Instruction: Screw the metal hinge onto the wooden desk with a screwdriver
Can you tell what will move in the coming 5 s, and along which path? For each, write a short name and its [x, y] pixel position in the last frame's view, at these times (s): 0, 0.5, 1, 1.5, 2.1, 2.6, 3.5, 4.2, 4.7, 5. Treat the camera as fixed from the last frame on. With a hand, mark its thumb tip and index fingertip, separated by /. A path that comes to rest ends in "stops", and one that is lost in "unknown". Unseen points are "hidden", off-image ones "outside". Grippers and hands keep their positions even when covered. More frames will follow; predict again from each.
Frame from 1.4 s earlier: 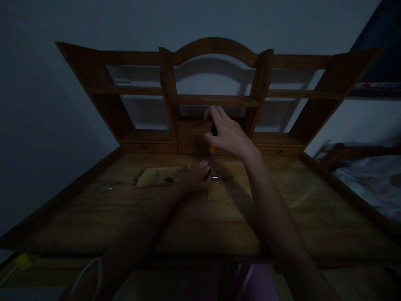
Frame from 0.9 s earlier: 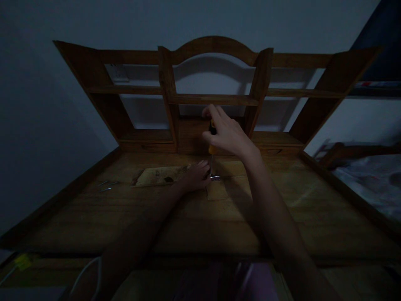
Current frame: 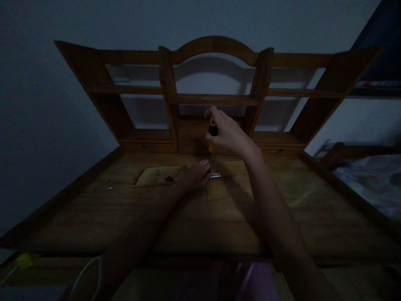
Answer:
yellow and black screwdriver: [212, 145] [213, 146] [212, 145] [211, 145] [212, 145] [213, 145] [212, 145] [218, 134] [229, 129] [229, 133]
right hand: [210, 135]/[203, 119] [211, 137]/[205, 121] [210, 138]/[204, 122] [210, 139]/[204, 124] [208, 135]/[206, 123] [209, 136]/[206, 124] [208, 136]/[207, 125] [218, 125]/[214, 112] [229, 118]/[226, 103] [227, 122]/[223, 108]

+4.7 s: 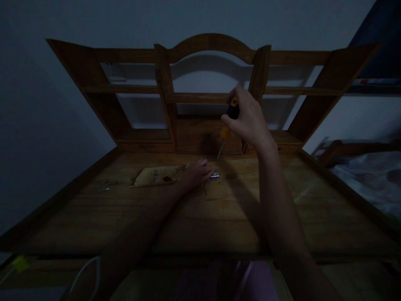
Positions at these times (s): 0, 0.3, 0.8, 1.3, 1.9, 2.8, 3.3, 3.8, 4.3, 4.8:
small metal hinge: [214, 176] [214, 176] [211, 179] [211, 174] [210, 169] [209, 165] [209, 165] stops
left hand: [213, 172]/[208, 176] [215, 174]/[206, 177] [212, 174]/[211, 173] [211, 170]/[207, 169] [209, 167]/[207, 167] [207, 166]/[207, 166] [208, 168]/[211, 167] [208, 167]/[208, 167] stops

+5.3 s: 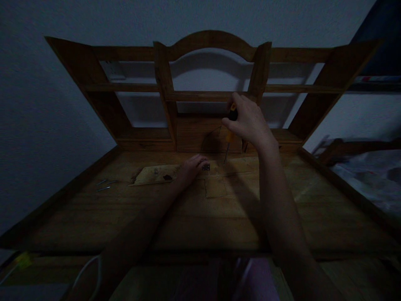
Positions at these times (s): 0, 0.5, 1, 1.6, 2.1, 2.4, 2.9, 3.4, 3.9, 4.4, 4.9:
yellow and black screwdriver: [230, 130] [229, 130] [230, 130] [228, 129] [228, 121] [224, 121] [219, 125] [217, 125] [217, 125] [218, 124] [223, 122]
right hand: [226, 120]/[223, 107] [226, 120]/[224, 107] [226, 120]/[224, 107] [224, 120]/[222, 109] [226, 110]/[225, 98] [224, 108]/[223, 96] [219, 112]/[213, 98] [218, 113]/[213, 100] [218, 111]/[213, 99] [215, 110]/[214, 97] [223, 104]/[225, 94]

